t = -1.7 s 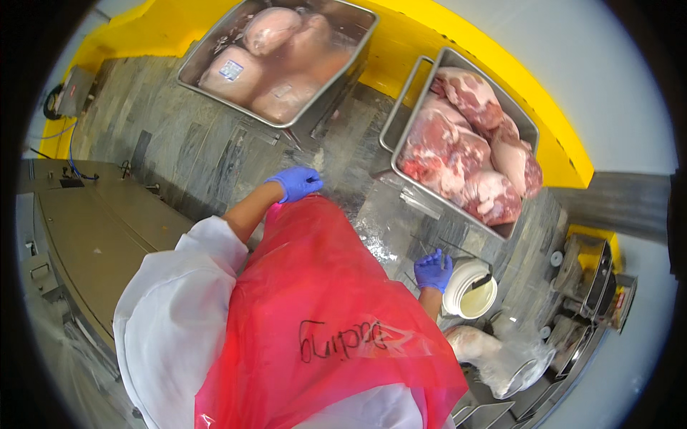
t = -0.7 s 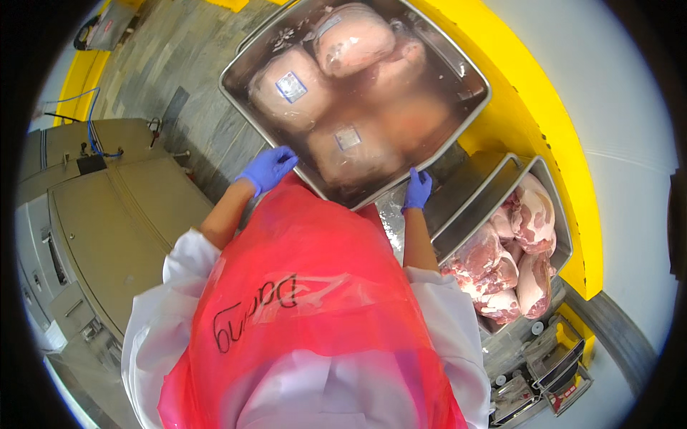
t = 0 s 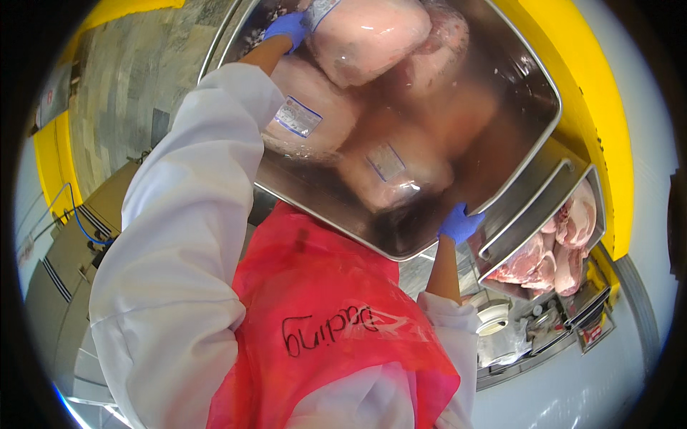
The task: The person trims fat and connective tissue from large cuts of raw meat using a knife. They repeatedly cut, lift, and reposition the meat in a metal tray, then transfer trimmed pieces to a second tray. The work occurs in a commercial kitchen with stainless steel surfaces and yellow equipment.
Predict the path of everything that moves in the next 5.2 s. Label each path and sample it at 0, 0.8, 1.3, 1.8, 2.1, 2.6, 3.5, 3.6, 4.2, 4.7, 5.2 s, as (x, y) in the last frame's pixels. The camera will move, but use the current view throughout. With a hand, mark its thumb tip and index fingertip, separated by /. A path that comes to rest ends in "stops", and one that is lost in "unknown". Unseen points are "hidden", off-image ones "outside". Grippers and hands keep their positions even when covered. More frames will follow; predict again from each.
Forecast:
pork leg in loose clear plastic wrap: (435, 51) (435, 51) (435, 51) (435, 51) (432, 62) (439, 66) (443, 189) (437, 187) (373, 174) (399, 174) (414, 157)
wrapped pork cut with blue label: (366, 36) (363, 33) (358, 25) (376, 37) (399, 40) stops
left hand: (305, 27)/(303, 24) outside (263, 99)/(259, 102) (444, 8)/(434, 4) (454, 17)/(439, 6) (462, 52)/(460, 47) (390, 269)/(370, 259) (379, 271)/(358, 262) (315, 239)/(307, 230) (363, 184)/(372, 181) (425, 316)/(428, 311)
right hand: (468, 204)/(476, 210) (467, 207)/(474, 214) (466, 207)/(471, 214) (470, 212)/(476, 217) (465, 212)/(470, 217) (468, 210)/(473, 213) (468, 205)/(477, 208) (471, 207)/(484, 210) (400, 187)/(418, 169) (416, 253)/(411, 240) (424, 315)/(427, 306)

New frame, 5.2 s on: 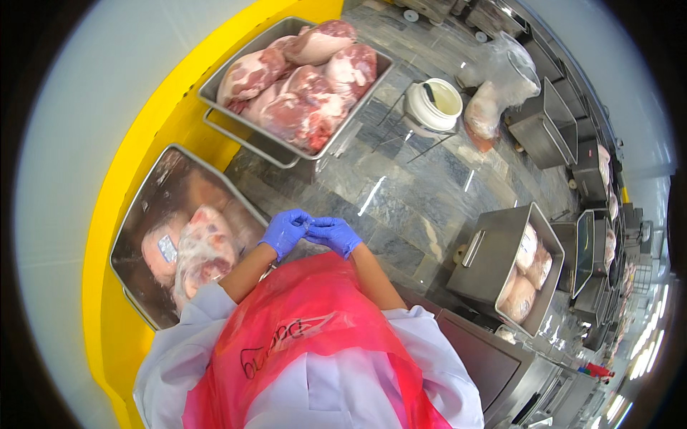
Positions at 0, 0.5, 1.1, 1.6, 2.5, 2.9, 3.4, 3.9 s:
left hand: (309, 227)/(309, 222) (356, 186)/(350, 186) (342, 161)/(336, 164) (363, 166)/(362, 169) (408, 220)/(410, 223) (413, 276)/(417, 276) (385, 283)/(387, 282) (251, 292)/(253, 294)
right hand: (311, 227)/(305, 224) (395, 184)/(389, 182) (484, 144)/(481, 143) (504, 126)/(502, 124) (472, 144)/(475, 149) (433, 147)/(435, 148) (364, 163)/(364, 165) (251, 214)/(249, 213)

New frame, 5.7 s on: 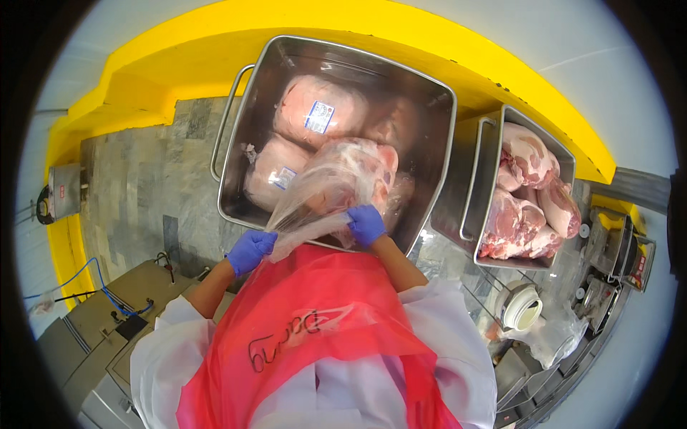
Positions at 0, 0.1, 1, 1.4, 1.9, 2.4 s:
pork leg in loose clear plastic wrap: (347, 180) (343, 184) (340, 203) (348, 203) (338, 196) (336, 200)
left hand: (304, 247)/(292, 256) (270, 238)/(265, 256) (327, 205)/(326, 183) (344, 198)/(342, 191) (310, 137)/(310, 135) (315, 243)/(322, 221)
right hand: (351, 208)/(357, 186) (346, 231)/(349, 228) (330, 266)/(342, 274) (340, 269)/(348, 275) (350, 270)/(351, 269) (330, 242)/(336, 249)

